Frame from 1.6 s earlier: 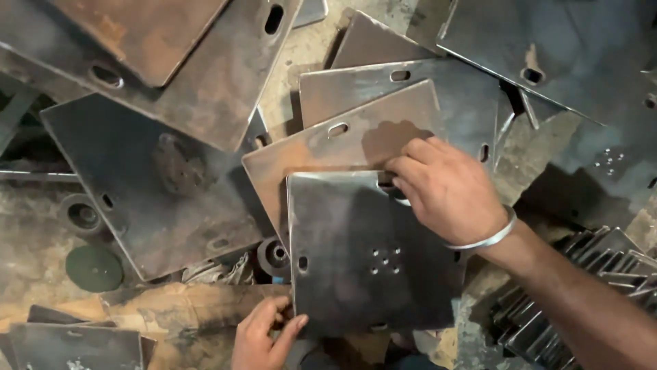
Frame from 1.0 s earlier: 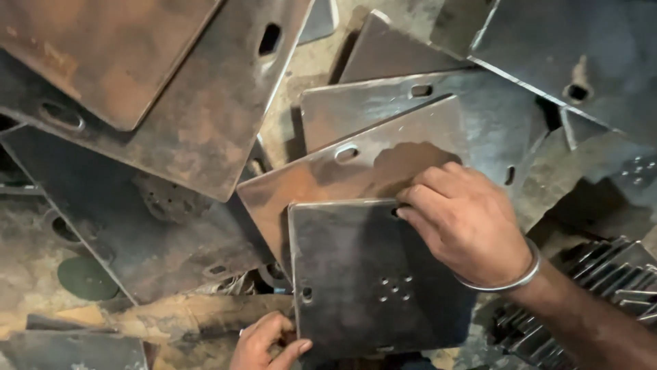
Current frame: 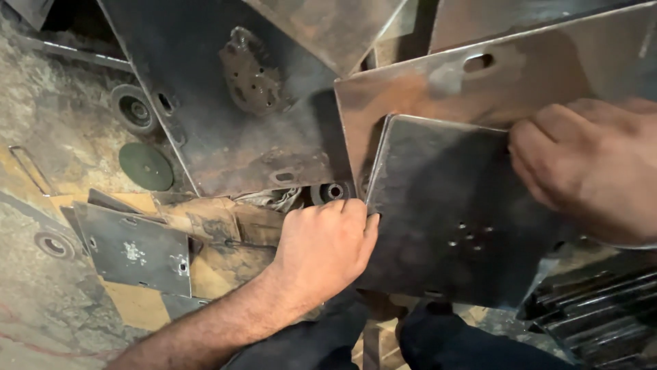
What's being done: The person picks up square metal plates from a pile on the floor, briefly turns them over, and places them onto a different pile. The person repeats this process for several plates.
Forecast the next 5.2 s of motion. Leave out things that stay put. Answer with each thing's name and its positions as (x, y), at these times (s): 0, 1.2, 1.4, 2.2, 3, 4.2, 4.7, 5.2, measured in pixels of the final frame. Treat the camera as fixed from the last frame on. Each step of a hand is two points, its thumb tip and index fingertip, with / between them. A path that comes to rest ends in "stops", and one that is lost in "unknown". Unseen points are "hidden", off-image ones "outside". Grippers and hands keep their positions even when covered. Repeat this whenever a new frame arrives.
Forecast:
square steel plate with slots and centre holes: (469, 228) (493, 248) (475, 252) (443, 244) (450, 219) outside outside hidden
left hand: (380, 222)/(353, 229) (371, 204)/(358, 188) (362, 215)/(350, 190) (355, 234)/(336, 199) (332, 249)/(329, 214) unknown
right hand: (517, 155)/(537, 152) (521, 250)/(539, 227) (518, 254)/(536, 230) (486, 262)/(515, 251) (486, 279)/(494, 264) outside outside outside

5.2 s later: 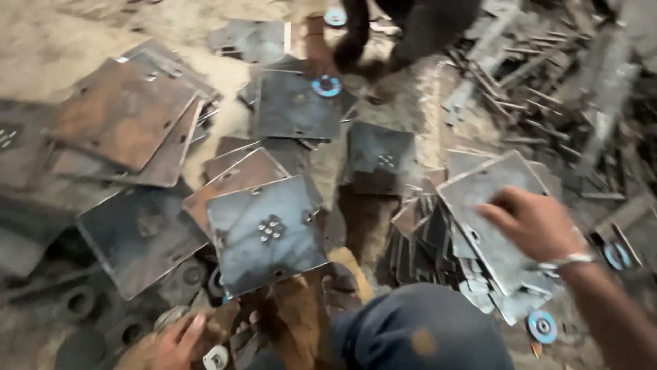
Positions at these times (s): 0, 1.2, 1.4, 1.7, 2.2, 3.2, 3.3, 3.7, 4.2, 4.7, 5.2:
square steel plate with slots and centre holes: (500, 219) (430, 160) stops
square steel plate with oil-stained centre: (298, 102) (303, 92) (295, 98) (273, 125) (286, 209) (284, 202) (285, 203) (285, 207) (283, 205) (276, 197) (276, 199)
left hand: (207, 328)/(218, 320) (241, 258)/(253, 257) (238, 227)/(251, 231) (200, 176)/(235, 177) (251, 241)/(252, 238) (261, 277)/(245, 263) (261, 279)/(246, 265) (261, 278)/(246, 265) (259, 278)/(244, 274) (258, 271)/(245, 269) (259, 272)/(243, 271)
right hand: (476, 207)/(493, 207) (341, 124)/(343, 135) (335, 127)/(339, 141) (338, 151)/(329, 159) (346, 239)/(350, 234) (342, 246)/(343, 223) (343, 246)/(342, 225) (345, 249)/(344, 227) (343, 248)/(343, 228) (337, 241)/(338, 221) (339, 243)/(339, 222)

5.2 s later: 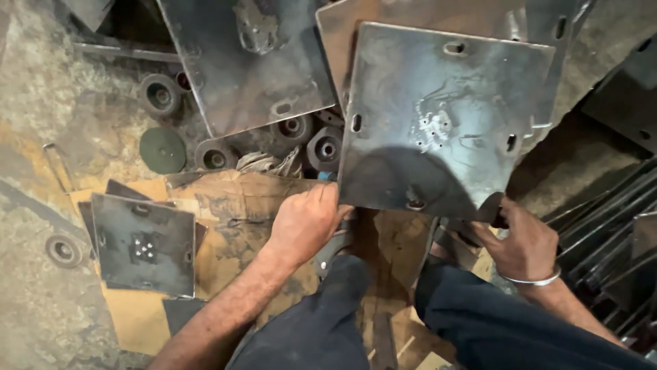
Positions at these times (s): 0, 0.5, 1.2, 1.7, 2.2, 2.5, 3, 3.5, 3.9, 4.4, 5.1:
square steel plate with oil-stained centre: (434, 124) (447, 119) (438, 128) (438, 124) (448, 116) (484, 135) (395, 126) (438, 117) (437, 108) (437, 111) (432, 122)
left hand: (351, 211)/(332, 199) (373, 117)/(357, 114) (367, 118)/(348, 127) (370, 115)/(353, 126) (358, 159)/(340, 143) (373, 218)/(373, 229) (310, 150)/(310, 162) (367, 160)/(352, 126) (357, 182)/(331, 128) (351, 196)/(337, 161) (345, 202)/(334, 186)
right hand: (475, 224)/(498, 199) (523, 147)/(537, 134) (512, 143)/(527, 141) (512, 140)/(525, 139) (532, 145)/(538, 151) (553, 197)/(543, 204) (511, 215)/(494, 219) (471, 222)/(486, 202) (481, 217)/(526, 175) (480, 212)/(510, 176) (482, 218)/(501, 190)

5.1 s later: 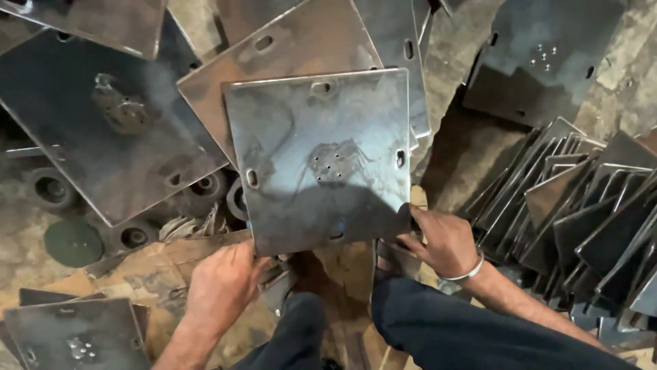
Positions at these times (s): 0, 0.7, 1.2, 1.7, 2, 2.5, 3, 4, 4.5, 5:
square steel plate with oil-stained centre: (328, 163) (334, 161) (336, 161) (332, 158) (334, 149) (344, 165) (333, 160) (334, 163) stops
left hand: (267, 263)/(250, 252) (271, 264)/(252, 256) (276, 262)/(256, 251) (277, 255)/(259, 247) (276, 244)/(254, 238) (323, 260)/(331, 244) (323, 246)/(333, 243) (314, 252)/(327, 253) (289, 250)/(295, 250) (288, 251)/(297, 251)
right hand: (402, 238)/(410, 208) (405, 241)/(416, 212) (401, 238)/(417, 210) (399, 236)/(412, 207) (399, 227)/(416, 198) (346, 259)/(346, 248) (336, 256)/(336, 245) (338, 258)/(338, 248) (340, 255)/(347, 253) (339, 256)/(342, 249)

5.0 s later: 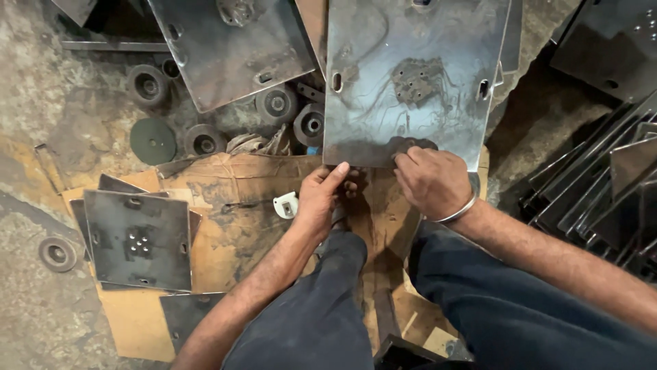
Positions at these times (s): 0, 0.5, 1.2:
left hand: (343, 166)/(349, 171) (341, 167)/(348, 172) (326, 114)/(318, 93)
right hand: (396, 173)/(402, 165) (397, 171)/(405, 171) (484, 129)/(500, 108)

